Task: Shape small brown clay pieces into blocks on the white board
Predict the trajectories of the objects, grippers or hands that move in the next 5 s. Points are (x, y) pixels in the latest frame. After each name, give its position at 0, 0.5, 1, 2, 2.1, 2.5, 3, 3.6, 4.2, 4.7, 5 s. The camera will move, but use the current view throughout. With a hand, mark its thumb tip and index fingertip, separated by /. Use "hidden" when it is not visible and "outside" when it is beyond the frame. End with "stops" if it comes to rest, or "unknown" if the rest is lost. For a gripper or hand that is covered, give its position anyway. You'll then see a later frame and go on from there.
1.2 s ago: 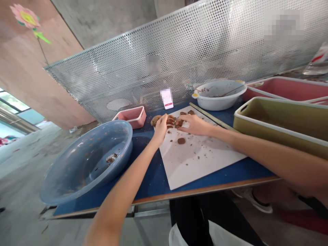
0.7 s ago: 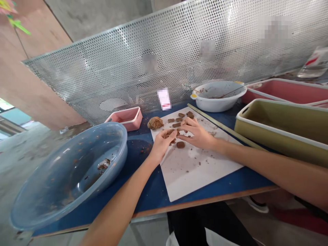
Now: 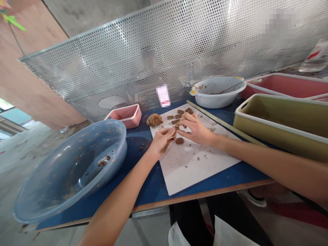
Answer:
small brown clay block: (176, 129) (177, 129) (177, 126) (184, 116) (183, 118) (186, 117) (190, 117) stops
left hand: (177, 127)/(176, 132) (177, 127)/(176, 133) (177, 126)/(174, 134) (172, 123)/(170, 131) (169, 121)/(168, 130) (165, 121)/(164, 129) stops
right hand: (176, 130)/(176, 129) (177, 129)/(177, 129) (176, 128)/(177, 128) (180, 118)/(183, 122) (181, 118)/(184, 124) (176, 126)/(178, 125) (176, 130)/(176, 128) (176, 130)/(178, 130) (177, 136)/(182, 134) (178, 132)/(175, 133) (177, 129)/(179, 131)

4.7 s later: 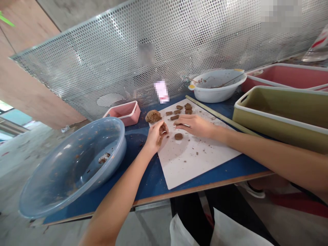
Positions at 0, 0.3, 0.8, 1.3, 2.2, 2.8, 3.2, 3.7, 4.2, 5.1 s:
left hand: (164, 119)/(164, 126) (164, 119)/(165, 126) (165, 119)/(165, 126) (168, 122)/(167, 127) (167, 128)/(169, 125) (176, 133)/(178, 133) (177, 135)/(177, 136) (176, 135)/(177, 136) (175, 134)/(177, 135) (175, 135)/(179, 137)
right hand: (176, 128)/(173, 129) (176, 124)/(177, 127) (176, 124)/(177, 127) (177, 123)/(177, 127) (176, 123)/(180, 128) (180, 130)/(177, 129) (180, 133)/(179, 135) (180, 133)/(178, 137) (183, 132)/(181, 133) unknown

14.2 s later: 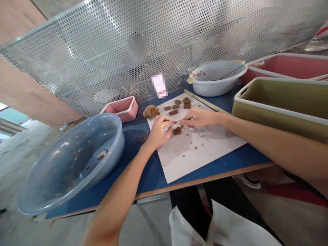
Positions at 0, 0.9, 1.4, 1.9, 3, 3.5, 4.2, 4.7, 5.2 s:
left hand: (171, 126)/(177, 125) (170, 126)/(176, 125) (170, 127)/(177, 131) (169, 127)/(176, 131) (179, 134)/(176, 131) (174, 132)/(176, 131) (173, 136)/(176, 136) stops
right hand: (178, 124)/(194, 129) (177, 120)/(181, 130) (177, 119)/(185, 129) (178, 125)/(186, 129) (178, 130)/(182, 131) (187, 126)/(187, 128) (189, 134)/(184, 133) stops

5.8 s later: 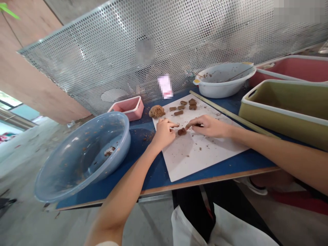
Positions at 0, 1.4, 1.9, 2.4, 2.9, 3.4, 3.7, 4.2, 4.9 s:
left hand: (169, 131)/(178, 127) (171, 131)/(182, 128) (172, 129)/(181, 130) (170, 130)/(179, 127) (172, 129)/(179, 126) (182, 135)/(182, 132) (183, 135)/(180, 133) (183, 133)/(181, 130) (171, 133)/(171, 128)
right hand: (191, 129)/(186, 132) (190, 134)/(184, 134) (191, 129)/(184, 130) (190, 131)/(181, 129) (190, 133)/(180, 127) (189, 132)/(182, 126) (188, 131)/(182, 125) (190, 124)/(186, 120) (190, 123)/(187, 122)

